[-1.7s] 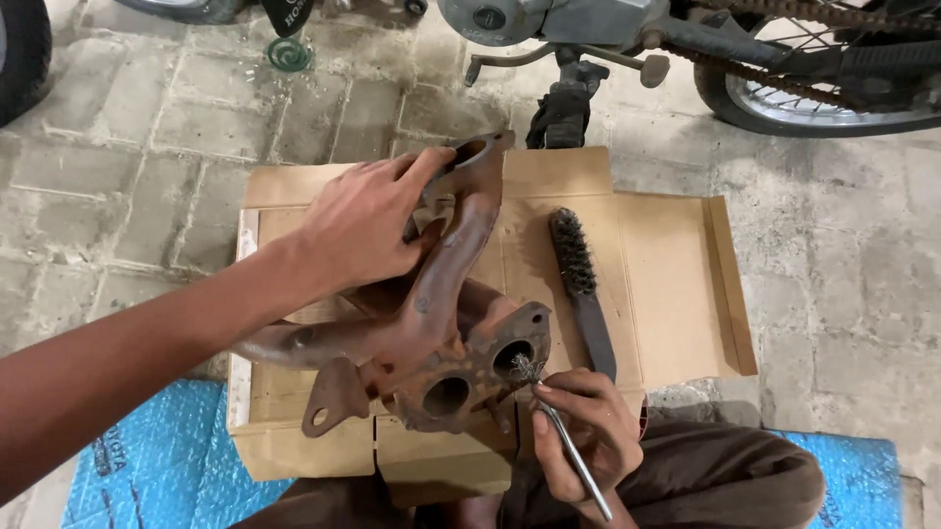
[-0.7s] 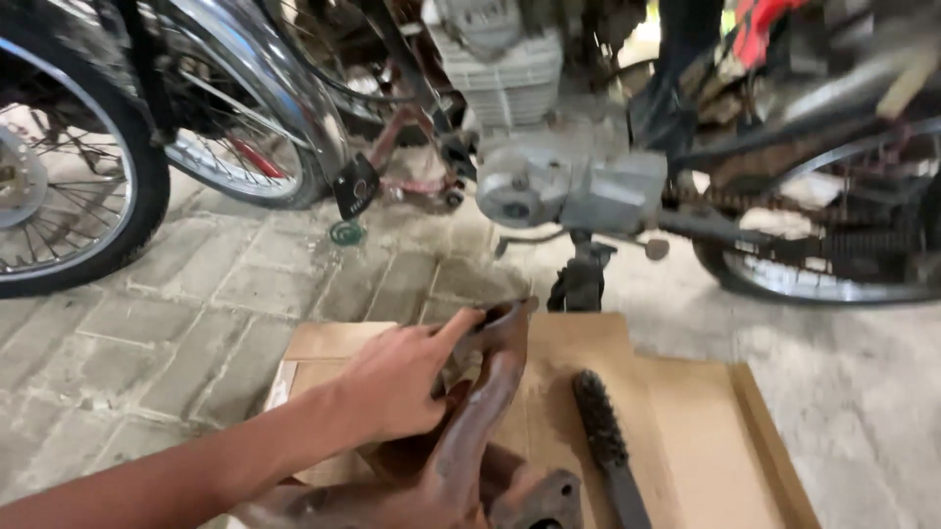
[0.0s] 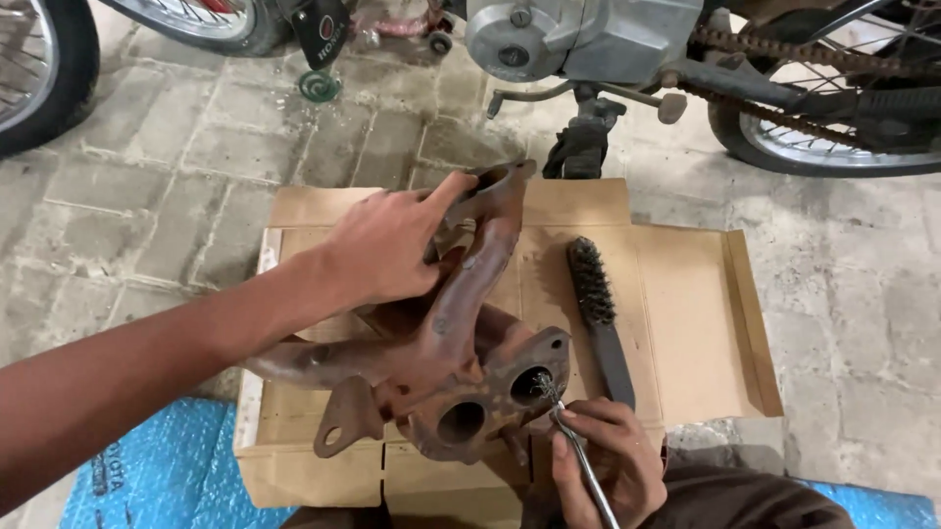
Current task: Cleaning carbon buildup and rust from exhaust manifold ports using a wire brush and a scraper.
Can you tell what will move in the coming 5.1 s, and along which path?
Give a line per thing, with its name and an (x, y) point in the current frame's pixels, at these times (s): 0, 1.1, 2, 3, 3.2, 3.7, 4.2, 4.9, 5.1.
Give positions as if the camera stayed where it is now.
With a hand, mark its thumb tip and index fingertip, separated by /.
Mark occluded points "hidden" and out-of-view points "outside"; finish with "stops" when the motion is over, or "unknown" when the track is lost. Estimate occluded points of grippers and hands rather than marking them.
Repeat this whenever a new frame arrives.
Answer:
rusty exhaust manifold: (445, 335) (441, 316) (441, 314) (441, 323) (442, 321) (439, 330) (442, 327) stops
small metal-handled wire brush: (578, 450) (587, 470) (554, 499) (579, 473) (613, 471) (594, 479) (599, 467) (604, 479) (611, 472)
left hand: (417, 261)/(462, 179) (427, 245)/(439, 193) (434, 249)/(437, 230) stops
right hand: (553, 438)/(570, 418) (561, 457)/(578, 453) (535, 489)/(551, 490) (551, 468)/(557, 451) (591, 463)/(597, 460) (570, 471)/(581, 464) (567, 462)/(577, 456) (568, 470)/(575, 462) (581, 468)/(586, 454)

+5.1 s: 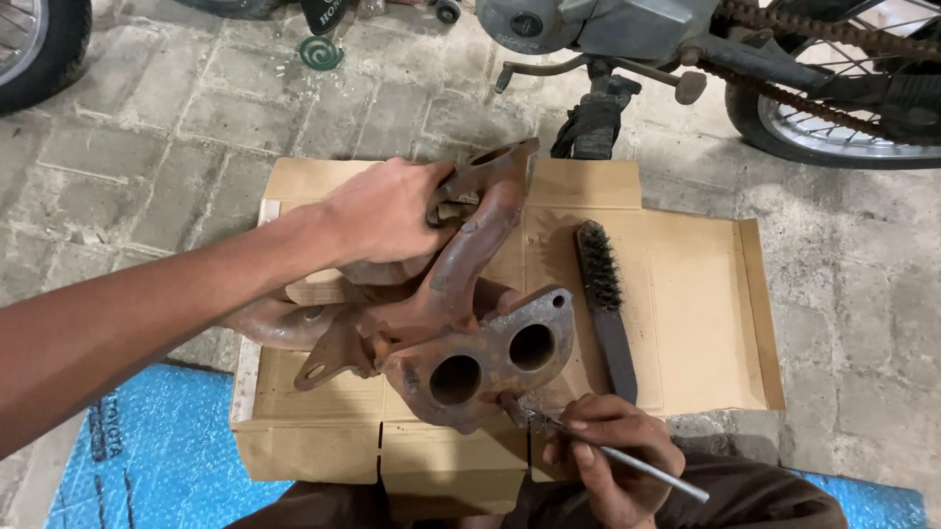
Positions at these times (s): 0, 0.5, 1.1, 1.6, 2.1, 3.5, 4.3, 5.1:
small metal-handled wire brush: (610, 453) (598, 439) (607, 440) (600, 427) (566, 424) (602, 393) (600, 402) (599, 388)
right hand: (580, 447)/(585, 434) (574, 442)/(567, 419) (587, 438)/(597, 414) (597, 438)/(610, 406) (564, 437)/(575, 434) (584, 419)/(596, 415) (572, 426)/(586, 414) (576, 417)/(590, 404)

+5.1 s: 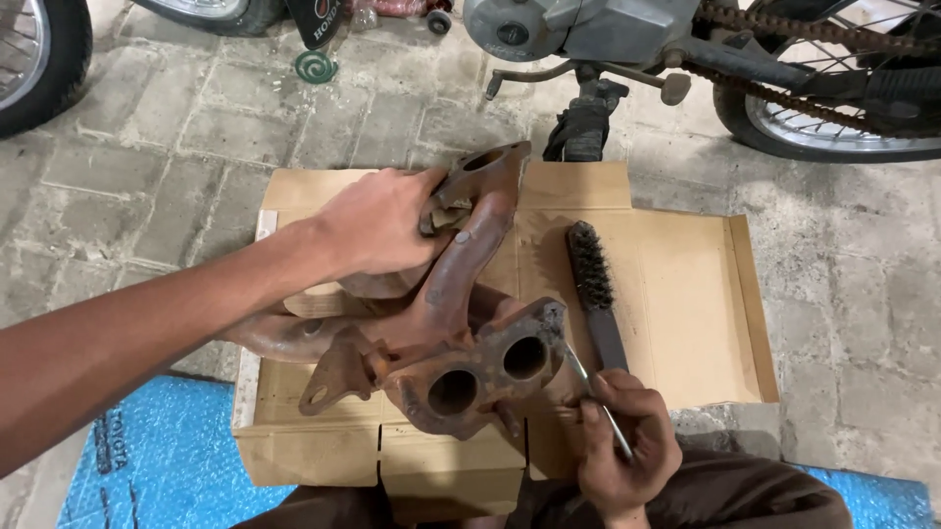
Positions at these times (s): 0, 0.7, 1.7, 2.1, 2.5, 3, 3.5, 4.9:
small metal-handled wire brush: (593, 389) (550, 420) (558, 417) (532, 429) (563, 408) (580, 398) (575, 392) (594, 395)
right hand: (570, 418)/(584, 405) (559, 434)/(573, 423) (552, 438)/(569, 427) (530, 458)/(541, 451) (557, 424)/(568, 428) (575, 416)/(598, 394) (568, 405)/(581, 386) (582, 415)/(601, 409)

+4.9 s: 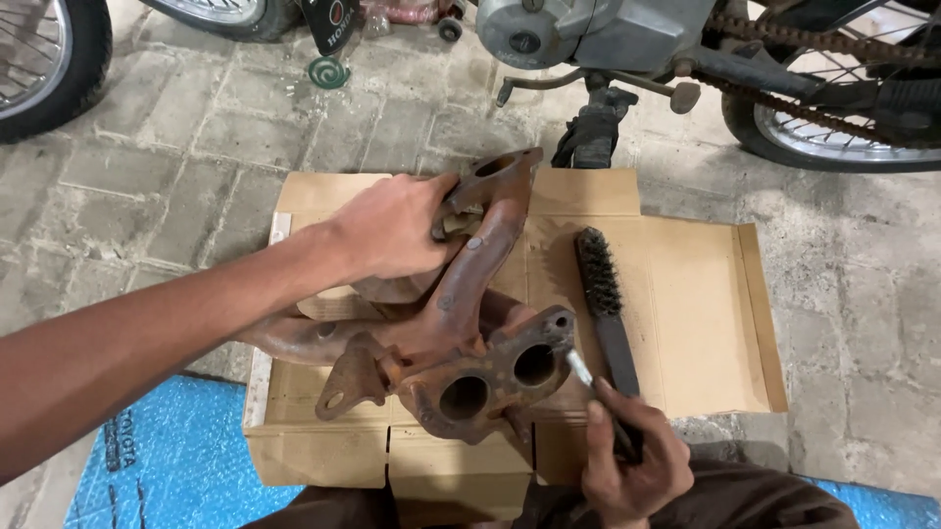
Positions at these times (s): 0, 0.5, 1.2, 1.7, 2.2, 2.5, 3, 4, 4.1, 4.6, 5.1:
small metal-handled wire brush: (600, 397) (585, 405) (563, 422) (579, 410) (600, 394) (610, 394) (604, 396) (593, 397) (582, 404) (607, 398) (583, 409)
left hand: (445, 235)/(448, 205) (455, 237)/(442, 220) (451, 239)/(467, 196) (450, 239)/(461, 201) (445, 234)/(451, 212) (445, 235)/(457, 204) (446, 236)/(458, 202) (444, 239)/(456, 205) (445, 238)/(454, 207) (445, 243)/(447, 218) (447, 243)/(449, 217)
right hand: (588, 416)/(607, 410) (579, 413)/(599, 399) (566, 426)/(578, 421) (569, 426)/(587, 415) (596, 413)/(616, 408) (603, 415)/(626, 408) (595, 413)/(618, 409) (586, 415)/(601, 405) (575, 421)/(604, 417) (597, 417)/(622, 411) (587, 420)/(601, 411)

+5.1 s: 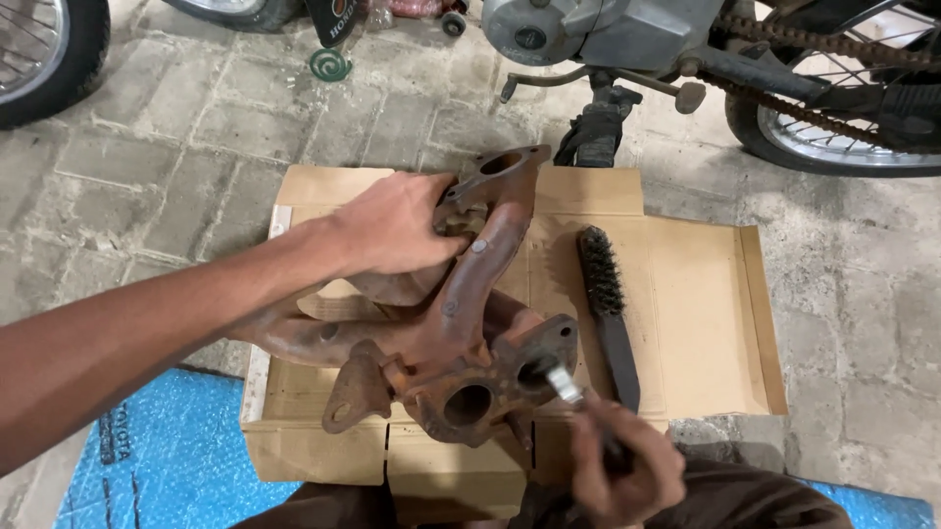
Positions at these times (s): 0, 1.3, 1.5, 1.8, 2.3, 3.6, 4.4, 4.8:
small metal-handled wire brush: (584, 410) (584, 412) (557, 428) (556, 431) (571, 420) (606, 396) (579, 411) (571, 416)
right hand: (588, 422)/(602, 412) (584, 424)/(599, 421) (569, 433)/(575, 438) (566, 434)/(569, 429) (569, 430)/(577, 428) (597, 417)/(617, 418) (578, 424)/(598, 421) (571, 429)/(580, 423)

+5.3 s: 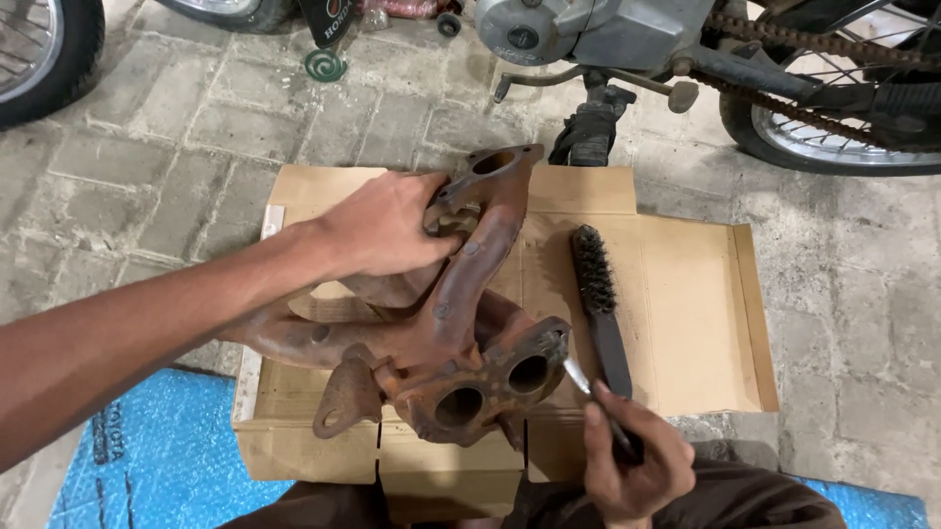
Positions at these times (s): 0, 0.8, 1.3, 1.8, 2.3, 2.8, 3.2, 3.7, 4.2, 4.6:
small metal-handled wire brush: (595, 398) (593, 399) (566, 421) (572, 414) (598, 403) (610, 395) (581, 412) (597, 405) (595, 407) (588, 409)
right hand: (586, 418)/(599, 413) (583, 419)/(599, 411) (575, 426)/(603, 420) (575, 424)/(586, 419) (591, 421)/(610, 417) (602, 414)/(623, 407) (585, 421)/(607, 419) stops

